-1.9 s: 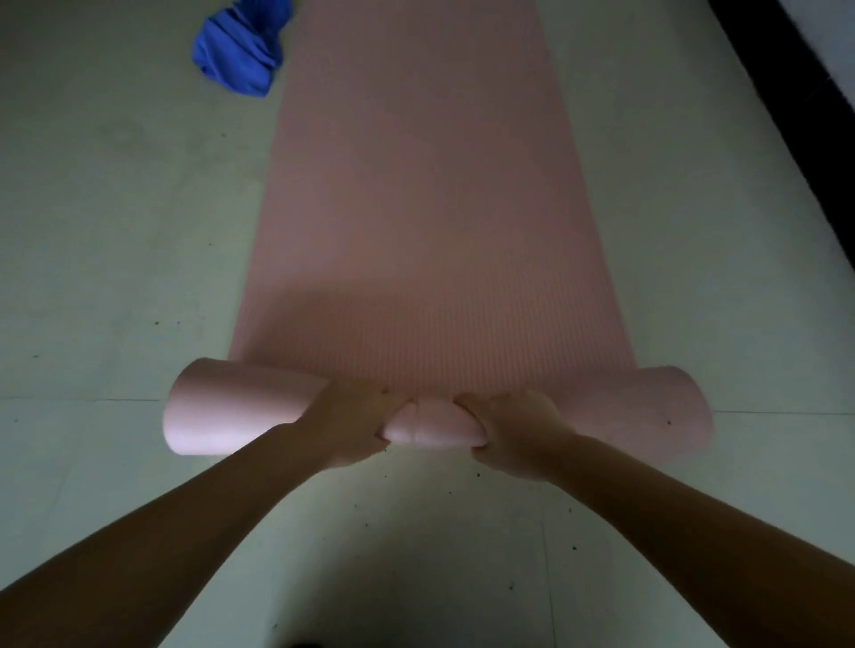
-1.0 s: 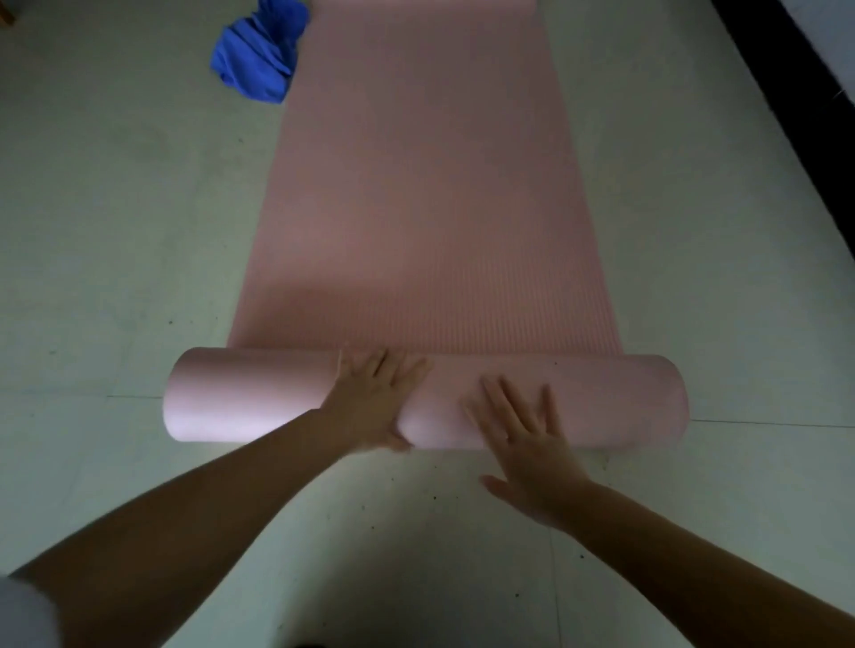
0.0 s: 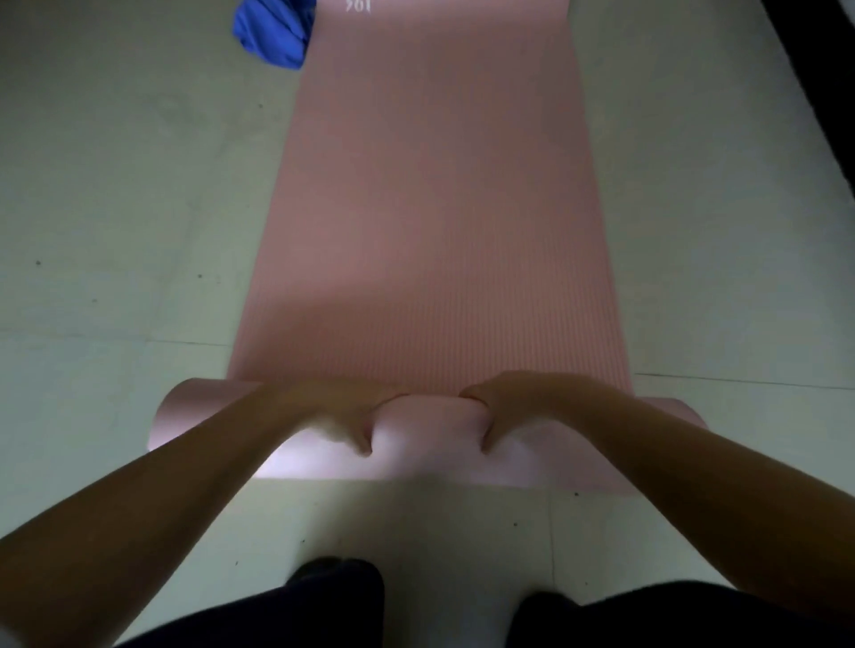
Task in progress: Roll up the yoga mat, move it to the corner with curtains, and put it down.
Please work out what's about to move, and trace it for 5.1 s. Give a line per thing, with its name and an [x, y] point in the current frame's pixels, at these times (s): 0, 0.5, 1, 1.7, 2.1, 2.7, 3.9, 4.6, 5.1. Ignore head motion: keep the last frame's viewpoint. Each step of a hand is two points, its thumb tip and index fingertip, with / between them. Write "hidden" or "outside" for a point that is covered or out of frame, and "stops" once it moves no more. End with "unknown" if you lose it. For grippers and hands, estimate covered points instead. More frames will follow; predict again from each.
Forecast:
pink yoga mat: [434, 274] [433, 239] [436, 216] [435, 265] [436, 220] [438, 186] [446, 257] [454, 222] [443, 364]
left hand: [369, 451]/[414, 386] [437, 406]/[453, 319] [409, 368]/[424, 284] [389, 420]/[418, 344] [428, 403]/[426, 302] [402, 315]/[419, 232] [418, 396]/[422, 290] [410, 310]/[423, 234] [402, 450]/[420, 369]
right hand: [483, 448]/[456, 403] [498, 363]/[495, 330] [480, 359]/[480, 284] [485, 422]/[469, 366] [508, 310]/[508, 282] [479, 309]/[471, 231] [498, 300]/[500, 269] [466, 310]/[469, 227] [477, 441]/[459, 361]

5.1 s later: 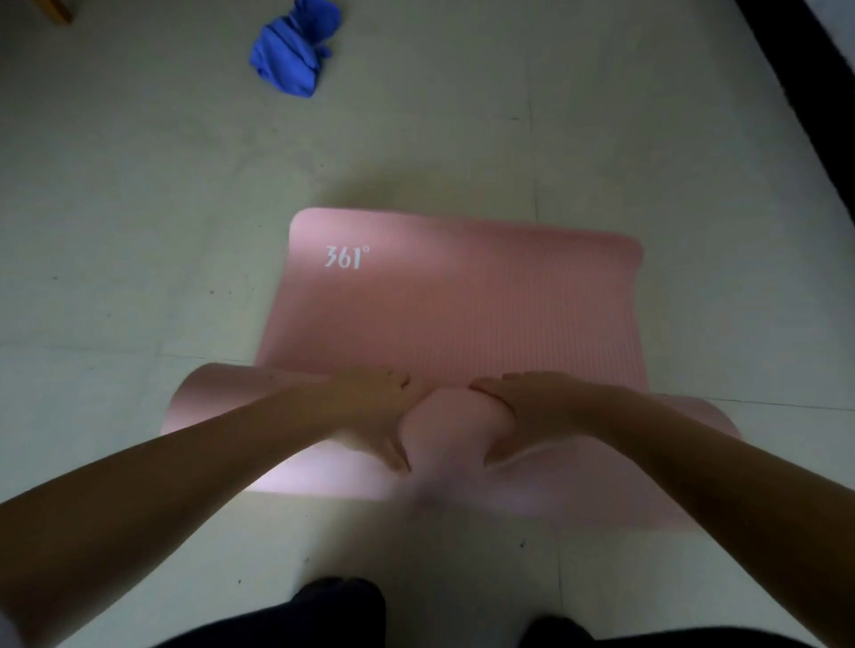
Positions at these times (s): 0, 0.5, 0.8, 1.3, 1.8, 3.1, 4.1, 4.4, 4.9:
pink yoga mat: [450, 381] [455, 347] [457, 322] [467, 262] [467, 283] outside hidden hidden hidden
left hand: [409, 467]/[427, 386] [436, 418]/[440, 334] [424, 341]/[434, 258] [309, 243]/[263, 207] [271, 297]/[277, 305] unknown
right hand: [483, 459]/[465, 379] [519, 320]/[514, 294] [476, 374]/[472, 321] [502, 280]/[490, 230] [476, 298]/[471, 240] unknown

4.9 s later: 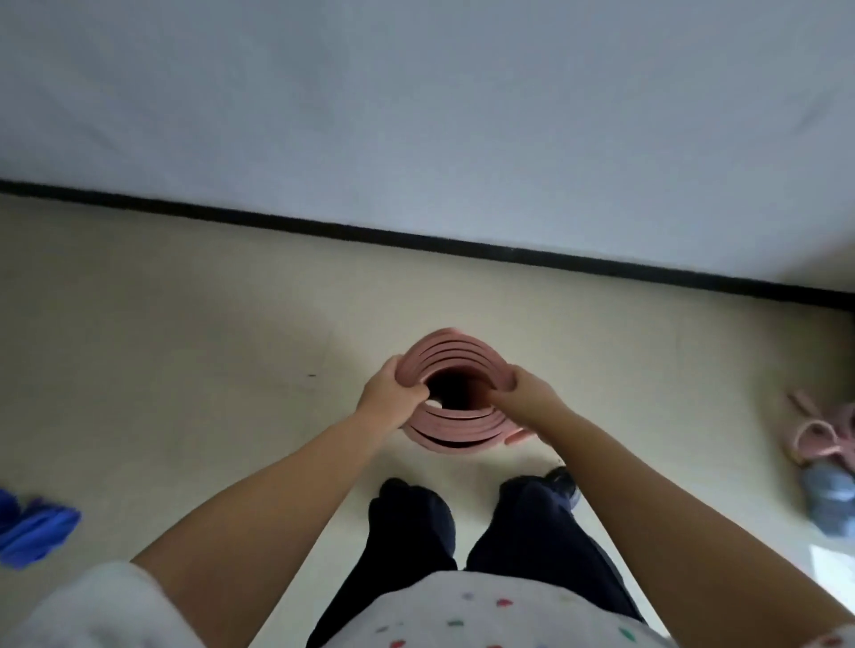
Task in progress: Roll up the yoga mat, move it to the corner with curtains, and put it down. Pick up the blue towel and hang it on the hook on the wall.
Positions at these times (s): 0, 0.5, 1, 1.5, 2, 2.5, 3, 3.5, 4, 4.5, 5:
pink yoga mat: [457, 390] [740, 409] outside outside outside outside outside outside outside hidden hidden
left hand: [424, 386]/[418, 358] outside/[833, 363] outside outside outside outside outside outside outside/[800, 452] outside outside
right hand: [484, 391]/[490, 376] outside outside outside outside outside outside outside outside [639, 619]/[586, 579] [288, 591]/[250, 565]

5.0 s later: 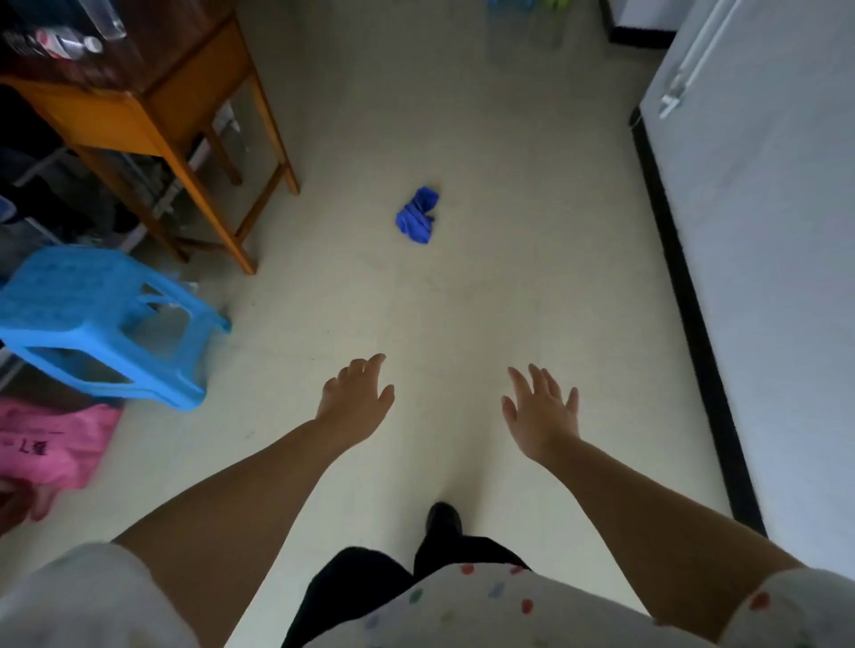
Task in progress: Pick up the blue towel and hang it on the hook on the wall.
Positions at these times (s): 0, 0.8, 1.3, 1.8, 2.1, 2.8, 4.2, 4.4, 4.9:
blue towel: [417, 216] [417, 216] [417, 216] [417, 216] [417, 216] [410, 209] outside outside [359, 32]
left hand: [390, 381]/[380, 351] [356, 152]/[353, 146] [390, 101]/[386, 97] [385, 88]/[386, 89] [403, 138]/[404, 137] [408, 199]/[405, 201] outside outside outside
right hand: [507, 395]/[513, 364] [420, 159]/[427, 151] [434, 95]/[439, 92] [425, 93]/[433, 98] [422, 146]/[427, 151] [418, 204]/[418, 207] outside outside outside

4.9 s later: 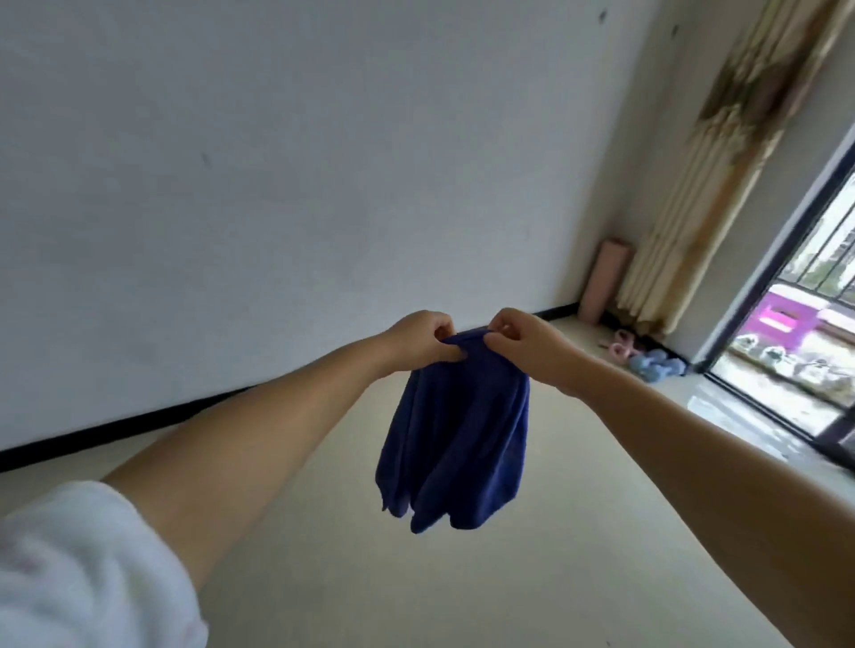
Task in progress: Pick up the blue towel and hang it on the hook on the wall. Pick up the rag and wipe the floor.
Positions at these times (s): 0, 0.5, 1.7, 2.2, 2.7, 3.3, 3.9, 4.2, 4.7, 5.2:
blue towel: [457, 428] [694, 367] [663, 129] [620, 90] [602, 68] [594, 84] [605, 82] hidden hidden hidden
left hand: [465, 353]/[453, 351] [679, 254]/[662, 267] [673, 65]/[660, 71] [632, 33]/[620, 40] [608, 21]/[599, 24] [606, 35]/[601, 40] [570, 115]/[559, 115] [575, 197]/[563, 202] [629, 311]/[622, 321] [560, 330]/[551, 341]
right hand: [485, 335]/[486, 341] [720, 245]/[709, 252] [687, 69]/[679, 77] [648, 37]/[642, 29] [615, 25]/[611, 11] [598, 47]/[601, 30] [574, 115]/[566, 113] [564, 200]/[561, 196] [610, 295]/[595, 299] [540, 313]/[524, 318]

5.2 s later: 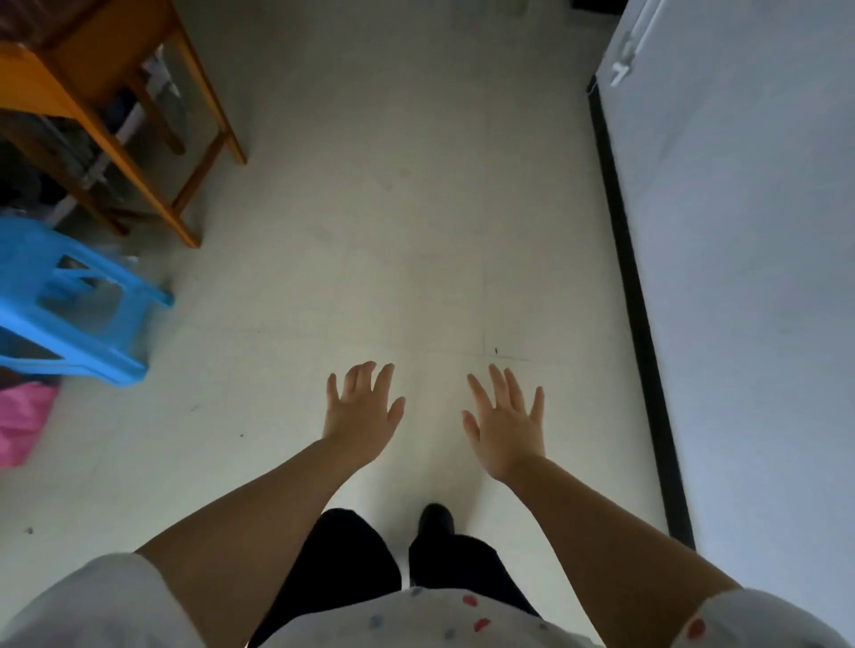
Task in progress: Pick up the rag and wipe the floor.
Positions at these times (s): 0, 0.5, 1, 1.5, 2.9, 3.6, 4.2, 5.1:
left hand: [399, 393]/[386, 358] [320, 201]/[311, 182] [375, 86]/[371, 76] [382, 9]/[376, 4] outside outside outside outside
right hand: [466, 406]/[473, 371] [379, 201]/[389, 181] [425, 93]/[437, 83] [420, 7]/[424, 1] outside outside outside outside

